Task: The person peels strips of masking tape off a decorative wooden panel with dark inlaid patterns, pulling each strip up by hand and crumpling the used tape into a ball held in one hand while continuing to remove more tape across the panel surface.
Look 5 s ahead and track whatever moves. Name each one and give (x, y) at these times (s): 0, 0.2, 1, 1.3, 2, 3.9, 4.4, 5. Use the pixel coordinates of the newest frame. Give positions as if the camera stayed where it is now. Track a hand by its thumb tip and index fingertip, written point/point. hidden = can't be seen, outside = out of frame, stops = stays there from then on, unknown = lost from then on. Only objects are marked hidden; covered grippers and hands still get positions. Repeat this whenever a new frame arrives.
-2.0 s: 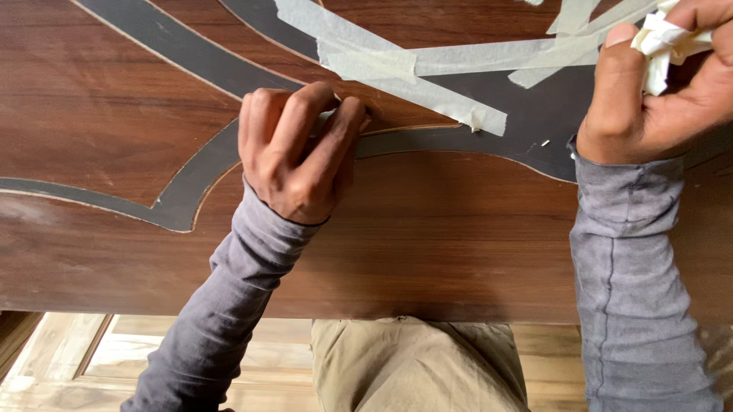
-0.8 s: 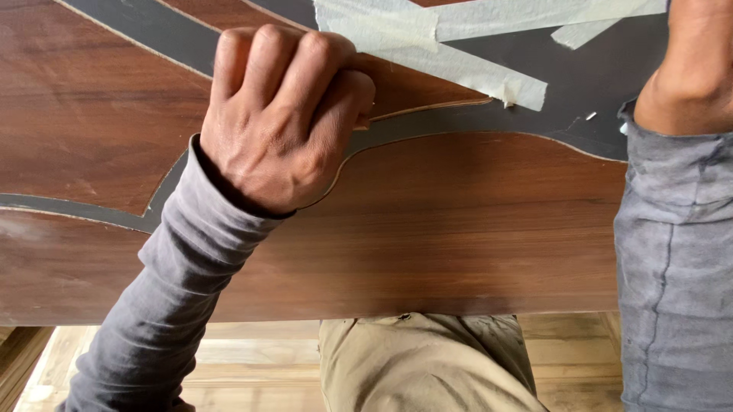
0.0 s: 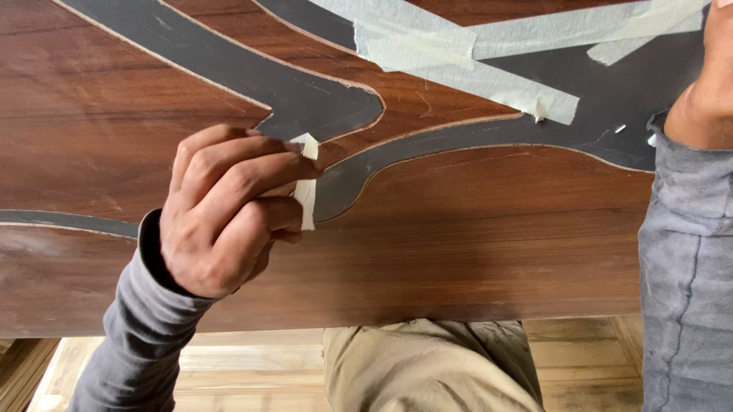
crumpled ball of masking tape: hidden hidden outside outside outside outside (707, 1) (707, 9)
short masking tape strip: (306, 183) (292, 191) (291, 86) (216, 81) (303, 136) hidden hidden hidden
masking tape strip: (498, 85) (498, 85) (498, 85) (498, 85) (498, 85) (484, 81) (534, 138) (620, 238)
left hand: (299, 207)/(279, 209) (281, 223)/(258, 223) (303, 105)/(261, 108) outside/(225, 11) (333, 57)/(322, 36) (333, 44)/(336, 18) (556, 229)/(558, 223) (668, 390)/(646, 380)
right hand: (700, 35)/(682, 23) (701, 33)/(687, 19) (711, 33)/(709, 16) (698, 56)/(681, 51) (708, 38)/(725, 22) (687, 3)/outside outside outside

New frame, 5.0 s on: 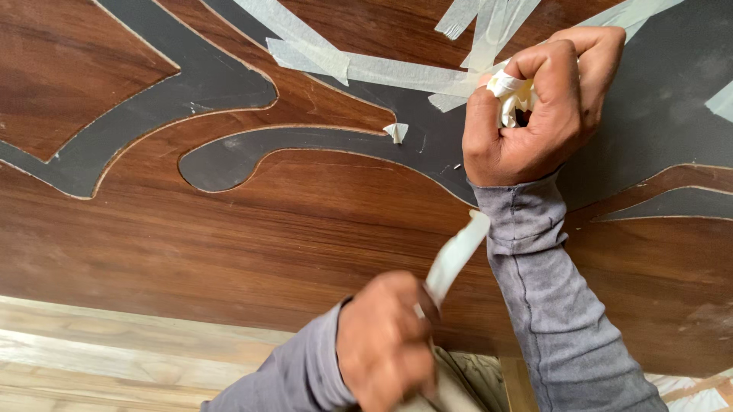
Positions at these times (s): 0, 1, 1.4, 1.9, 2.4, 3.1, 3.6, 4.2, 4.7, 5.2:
masking tape strip: (456, 256) (359, 183) (339, 141) hidden hidden hidden hidden hidden hidden hidden
small masking tape scrap: (396, 132) (395, 129) (397, 132) (428, 148) (222, 128) hidden hidden hidden hidden hidden
masking tape strip: (295, 32) (295, 32) (295, 32) (295, 32) (295, 32) (295, 32) (295, 32) (290, 37) (292, 41) (334, 101)
left hand: (452, 372)/(431, 356) (392, 139)/(377, 130) (374, 138)/(383, 127) (411, 137)/(412, 126) (215, 129)/(236, 110) outside outside (195, 2)/outside (240, 58)/(246, 51) (307, 156)/(314, 144)
right hand: (494, 81)/(516, 91) (490, 84)/(511, 88) (490, 86)/(509, 87) (501, 97)/(514, 83) (498, 86)/(517, 88) (501, 99)/(519, 93) (503, 98)/(515, 93) (497, 98)/(515, 92) (493, 85)/(511, 92) (493, 81)/(498, 90)

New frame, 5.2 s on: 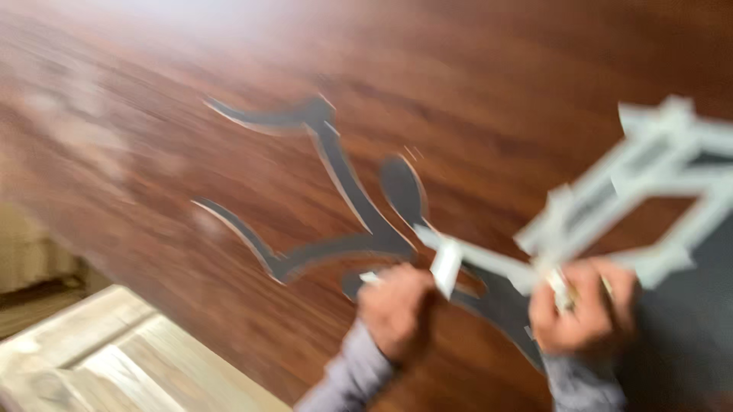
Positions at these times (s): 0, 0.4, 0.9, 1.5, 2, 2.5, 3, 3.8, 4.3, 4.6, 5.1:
crumpled ball of masking tape: (564, 291) (563, 283) (559, 285) (597, 304) (728, 348) outside outside outside (583, 341) (593, 349) (621, 404)
masking tape strip: (447, 265) (441, 268) (433, 272) (398, 305) hidden hidden hidden hidden hidden hidden hidden
long masking tape strip: (487, 260) (487, 260) (487, 260) (487, 260) (487, 260) (481, 259) (482, 258) (491, 261) (504, 288) (564, 337) outside
left hand: (426, 294)/(434, 288) (514, 364)/(489, 366) (426, 309)/(422, 320) (400, 254)/(387, 243) (410, 230)/(410, 225) (415, 230)/(416, 226) (414, 232)/(412, 227) (429, 252)/(425, 253) (497, 331)/(499, 326) outside (567, 386)/(529, 386)
right hand: (557, 277)/(561, 284) (551, 272)/(560, 276) (556, 273)/(561, 274) (576, 288)/(595, 295) (726, 339)/outside outside (724, 316)/outside (728, 324)/outside (555, 309)/(563, 319) (548, 330)/(576, 348) outside/(618, 402)

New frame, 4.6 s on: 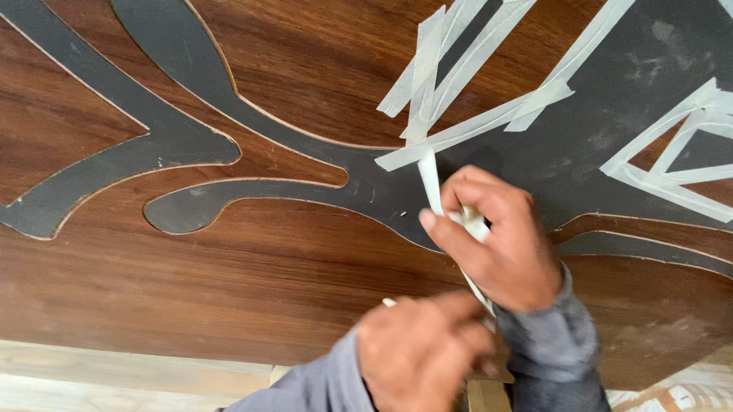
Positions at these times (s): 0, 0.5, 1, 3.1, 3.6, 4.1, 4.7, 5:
crumpled ball of masking tape: (470, 223) (497, 279) (621, 244) (584, 168) (569, 168) (571, 177) stops
long masking tape strip: (441, 212) (438, 319) hidden hidden hidden hidden hidden hidden
long masking tape strip: (479, 125) (479, 125) (479, 125) (479, 125) hidden hidden (474, 126) (460, 131)
left hand: (474, 345)/(482, 326) (445, 276)/(408, 289) (552, 323)/(577, 242) (510, 66)/(527, 75) unknown
right hand: (424, 214)/(453, 224) (480, 308)/(495, 279) (644, 228)/(653, 232) (619, 168)/(632, 178) (598, 179)/(611, 186) (594, 184)/(595, 196) (596, 190)/(602, 189) (593, 182)/(593, 191)

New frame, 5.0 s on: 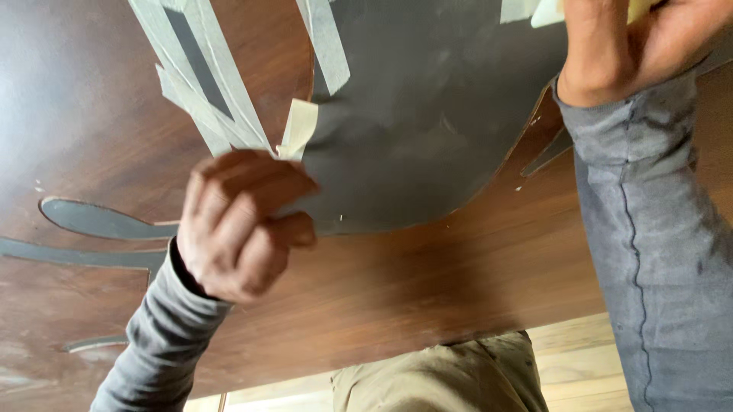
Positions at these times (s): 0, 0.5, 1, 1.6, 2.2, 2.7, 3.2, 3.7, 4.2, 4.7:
crumpled ball of masking tape: (552, 11) hidden hidden outside outside outside (314, 134) (317, 131) (321, 134) (318, 138)
long masking tape strip: (298, 128) (303, 127) (288, 186) (227, 378) hidden hidden hidden hidden hidden hidden
short masking tape strip: (206, 112) (206, 112) (206, 112) (206, 112) (206, 112) (222, 120) (211, 114) (220, 127) (267, 149) hidden
left hand: (323, 212)/(301, 198) (313, 121)/(307, 117) (297, 229)/(295, 232) (243, 377)/(218, 351) (134, 93)/(114, 70) (172, 100)/(148, 60) (184, 96)/(151, 70) (160, 84)/(140, 57) (270, 201)/(256, 193) (347, 324)/(307, 312)
right hand: outside/(607, 4) outside outside outside outside outside (283, 122)/(323, 118) (279, 121)/(321, 113) (281, 124)/(325, 119) (277, 132)/(323, 122)

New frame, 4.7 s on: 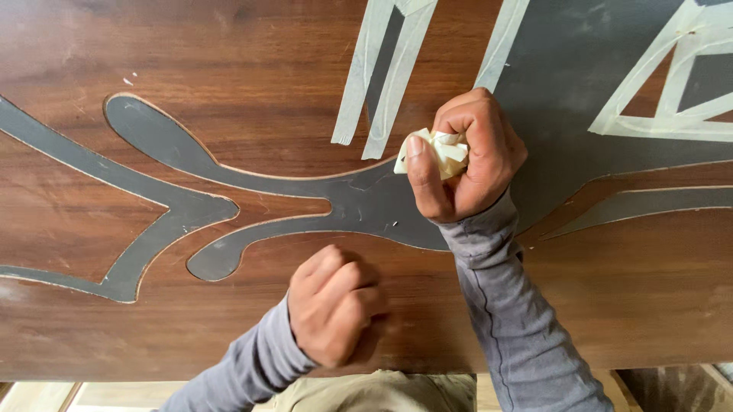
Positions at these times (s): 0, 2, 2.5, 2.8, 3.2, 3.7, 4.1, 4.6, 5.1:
crumpled ball of masking tape: (440, 153) (423, 158) (421, 158) (422, 159) (425, 157) (439, 296) (475, 263) (486, 251) (490, 245)
long masking tape strip: (502, 41) (502, 41) (502, 41) (502, 41) (499, 63) (481, 84) (470, 103) (457, 140) (410, 308)
right hand: (411, 135)/(445, 143) (407, 142)/(433, 140) (406, 138)/(430, 138) (409, 138)/(434, 140) (415, 147)/(433, 128) (425, 283)/(452, 281) (458, 256)/(483, 257) (467, 241)/(494, 241) (515, 300)/(486, 229)

